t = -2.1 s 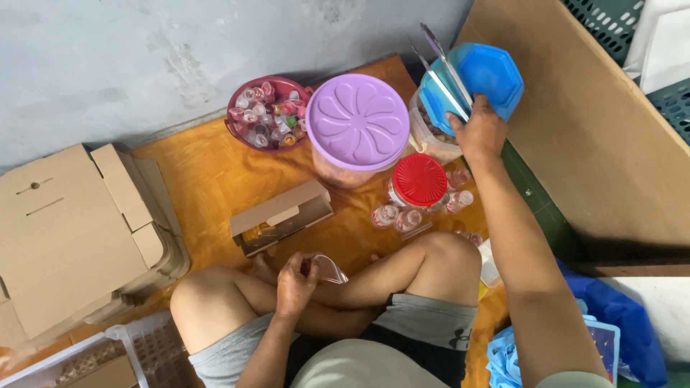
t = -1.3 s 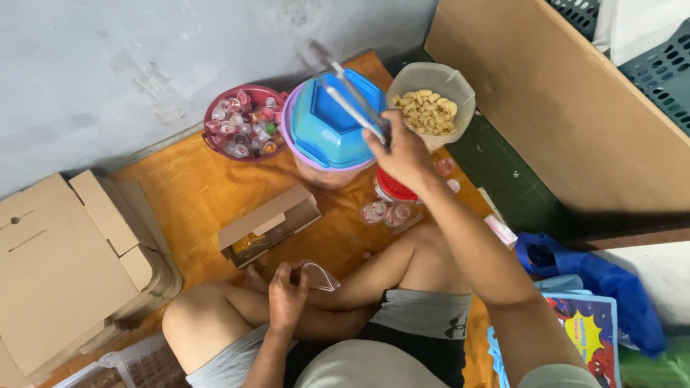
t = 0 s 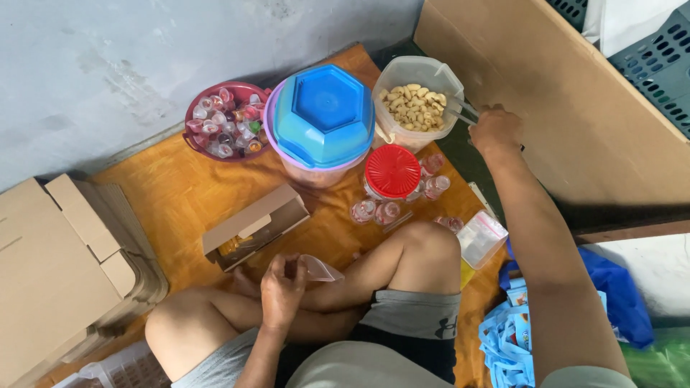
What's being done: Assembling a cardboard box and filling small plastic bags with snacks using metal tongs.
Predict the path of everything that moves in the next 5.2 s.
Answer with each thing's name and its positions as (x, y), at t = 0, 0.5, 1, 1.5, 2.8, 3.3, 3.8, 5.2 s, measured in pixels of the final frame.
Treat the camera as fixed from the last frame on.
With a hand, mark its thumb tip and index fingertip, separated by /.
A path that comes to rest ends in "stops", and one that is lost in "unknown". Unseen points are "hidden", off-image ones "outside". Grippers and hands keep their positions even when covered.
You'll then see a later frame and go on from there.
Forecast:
metal tongs: (470, 114) (465, 138) (404, 222) (402, 225) (460, 120) (455, 122) (475, 126) (473, 131)
small clear plastic bag: (321, 271) (337, 226) (345, 225) (344, 229) (325, 267) (329, 255) (346, 213) (335, 243)
pale curved snack piece: hidden (418, 110) (344, 202) hidden hidden hidden hidden hidden
left hand: (302, 262)/(295, 260) (320, 215)/(312, 217) (328, 200)/(321, 201) (332, 200)/(327, 201) (308, 265)/(300, 262) (311, 251)/(305, 251) (334, 205)/(328, 206) (322, 235)/(316, 236)
right hand: (477, 127)/(487, 120) (480, 171)/(494, 154) (435, 247)/(432, 225) (436, 252)/(434, 227) (474, 137)/(486, 131) (471, 135)/(479, 138) (493, 152)/(502, 146) (484, 153)/(500, 140)

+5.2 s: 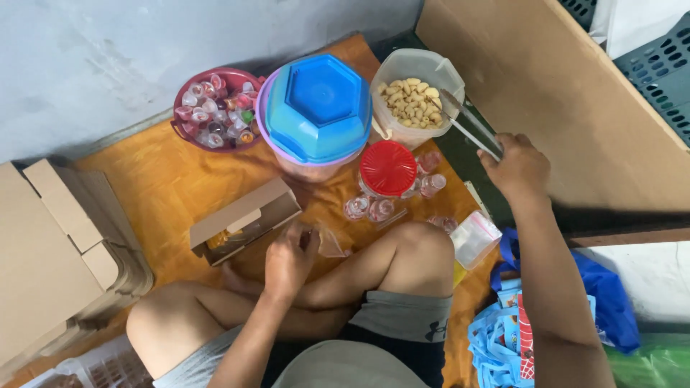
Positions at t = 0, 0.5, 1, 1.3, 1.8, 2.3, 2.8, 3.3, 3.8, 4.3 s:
metal tongs: (474, 130) (460, 109) (468, 116) (448, 183) (406, 219) (465, 140) (429, 106) (425, 103) (455, 135) (413, 223)
small clear plastic bag: (330, 242) (311, 251) (326, 225) (339, 206) (344, 206) (329, 238) (319, 250) (320, 247) (329, 215) (342, 207)
pale curved snack piece: hidden hidden hidden hidden hidden hidden hidden hidden (408, 95) (348, 193)
left hand: (316, 235)/(310, 235) (295, 244)/(292, 246) (310, 218)/(300, 227) (322, 198)/(314, 200) (330, 195)/(324, 197) (313, 229)/(309, 228) (301, 242)/(296, 247) (304, 240)/(299, 244) (314, 208)/(308, 212) (325, 192)/(318, 197)
right hand: (485, 153)/(501, 141) (466, 121)/(477, 113) (480, 136)/(492, 127) (477, 220)/(478, 198) (438, 252)/(433, 228) (478, 170)/(491, 156) (439, 125)/(451, 117) (435, 118)/(447, 113) (469, 165)/(482, 147) (447, 249)/(447, 227)

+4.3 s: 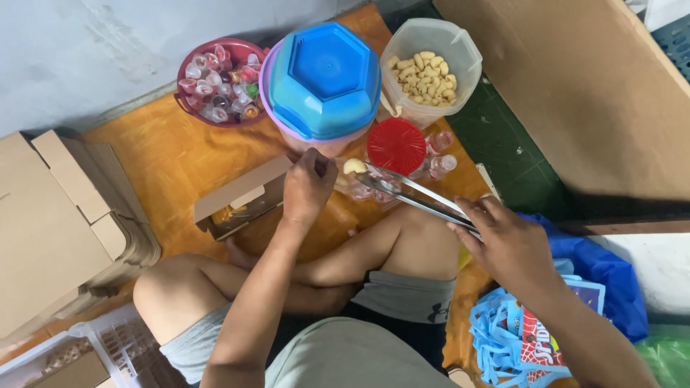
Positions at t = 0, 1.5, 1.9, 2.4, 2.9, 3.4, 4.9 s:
metal tongs: (420, 198) (451, 72) (467, 80) (465, 75) (466, 78) (470, 78) (477, 87)
small clear plastic bag: (348, 181) (328, 228) (328, 231) (328, 231) (330, 231) (324, 181) (329, 206)
left hand: (331, 166)/(324, 170) (313, 223)/(308, 227) (314, 225)/(308, 231) (314, 226)/(307, 231) (315, 225)/(309, 230) (310, 175)/(301, 181) (314, 202)/(311, 204)
right hand: (454, 225)/(456, 203) (466, 91)/(477, 86) (473, 93)/(485, 89) (484, 88)/(486, 86) (474, 90)/(485, 86) (485, 110)/(496, 96) (488, 115)/(504, 102)

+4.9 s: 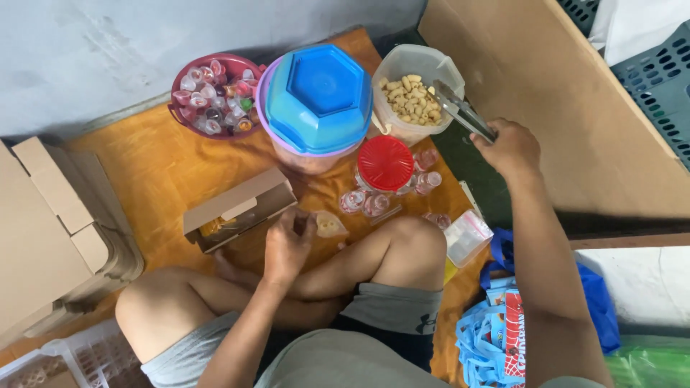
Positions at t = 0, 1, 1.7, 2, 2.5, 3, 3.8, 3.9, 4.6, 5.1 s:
metal tongs: (466, 113) (455, 98) (431, 195) (424, 205) (481, 137) (439, 105) (457, 112) (460, 125) (406, 210) (421, 177)
small clear plastic bag: (329, 224) (328, 230) (348, 190) (355, 194) (340, 209) (325, 240) (325, 215) (330, 203) (339, 189) (321, 193)
pale curved snack piece: hidden hidden (365, 167) (355, 182) hidden hidden hidden hidden hidden hidden
left hand: (314, 220)/(310, 222) (314, 224)/(309, 228) (331, 179)/(324, 184) (340, 175)/(331, 180) (324, 205)/(318, 199) (310, 234)/(302, 241) (312, 209)/(304, 214) (316, 195)/(308, 200) (325, 178)/(321, 181) (295, 169)/(297, 175)
right hand: (477, 139)/(491, 128) (459, 106)/(468, 100) (467, 230)/(467, 203) (458, 238)/(459, 209) (499, 170)/(512, 155) (454, 122)/(465, 113) (471, 137)/(478, 132) (480, 156)/(487, 148) (434, 243)/(431, 218) (446, 220)/(450, 199)

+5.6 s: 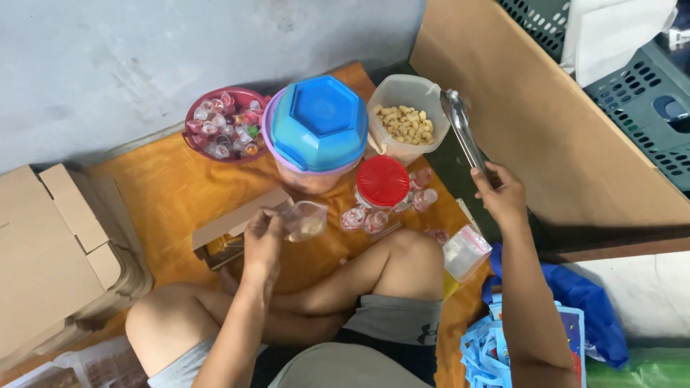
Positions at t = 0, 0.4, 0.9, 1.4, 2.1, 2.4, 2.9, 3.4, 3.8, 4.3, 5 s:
metal tongs: (467, 140) (410, 150) (448, 135) (452, 125) (453, 126) (447, 135) (452, 129) (446, 157) (400, 209) (401, 218) (402, 220)
small clear plastic bag: (306, 221) (314, 212) (306, 241) (314, 243) (317, 244) (318, 244) (318, 240) (329, 202) (341, 193) (339, 195) (340, 199)
pale curved snack piece: hidden hidden hidden hidden hidden hidden hidden (399, 129) (349, 180) (344, 187) hidden
left hand: (277, 214)/(282, 217) (273, 205)/(271, 211) (293, 246)/(293, 244) (299, 249)/(298, 248) (302, 248)/(301, 247) (304, 249)/(302, 246) (305, 243)/(302, 244) (318, 203)/(313, 204) (332, 192)/(329, 192) (338, 189)/(337, 192) (335, 194)/(333, 197)
right hand: (475, 173)/(484, 167) (427, 186)/(430, 176) (461, 154)/(471, 144) (464, 136)/(474, 132) (470, 140)/(479, 134) (465, 148)/(474, 143) (468, 141)/(475, 145) (476, 185)/(475, 175) (429, 241)/(427, 224) (429, 250)/(427, 226) (432, 251)/(430, 225)

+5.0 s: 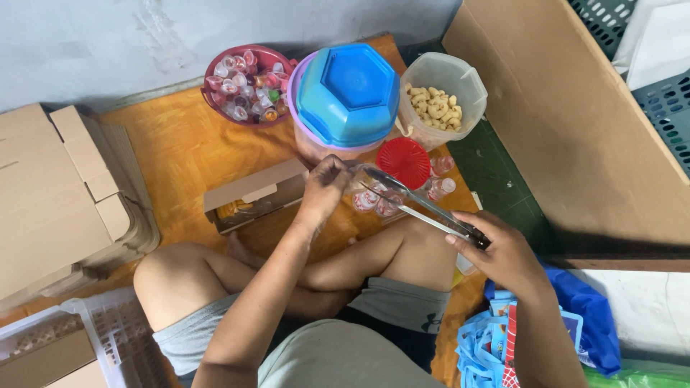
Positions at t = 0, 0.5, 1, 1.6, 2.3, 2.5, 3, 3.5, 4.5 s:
blue hexagonal plastic lid: (348, 94) (348, 94) (349, 86) (462, 63) (453, 86) (452, 87) stops
metal tongs: (423, 208) (415, 144) (313, 85) (453, 36) (435, 69) (430, 73) (425, 75) (430, 72) (417, 79)
small clear plastic bag: (359, 180) (349, 207) (330, 246) (325, 248) (331, 248) stops
left hand: (354, 174)/(351, 176) (336, 210)/(333, 209) (315, 246)/(314, 245) (312, 248)/(308, 249) (317, 246)/(313, 249) stops
right hand: (450, 244)/(451, 217) (421, 190)/(433, 169) (334, 122)/(349, 106) (450, 85)/(471, 80) (442, 105)/(460, 100) (440, 106)/(458, 96) (437, 108)/(453, 97) (437, 108)/(453, 105) (429, 112)/(453, 97)

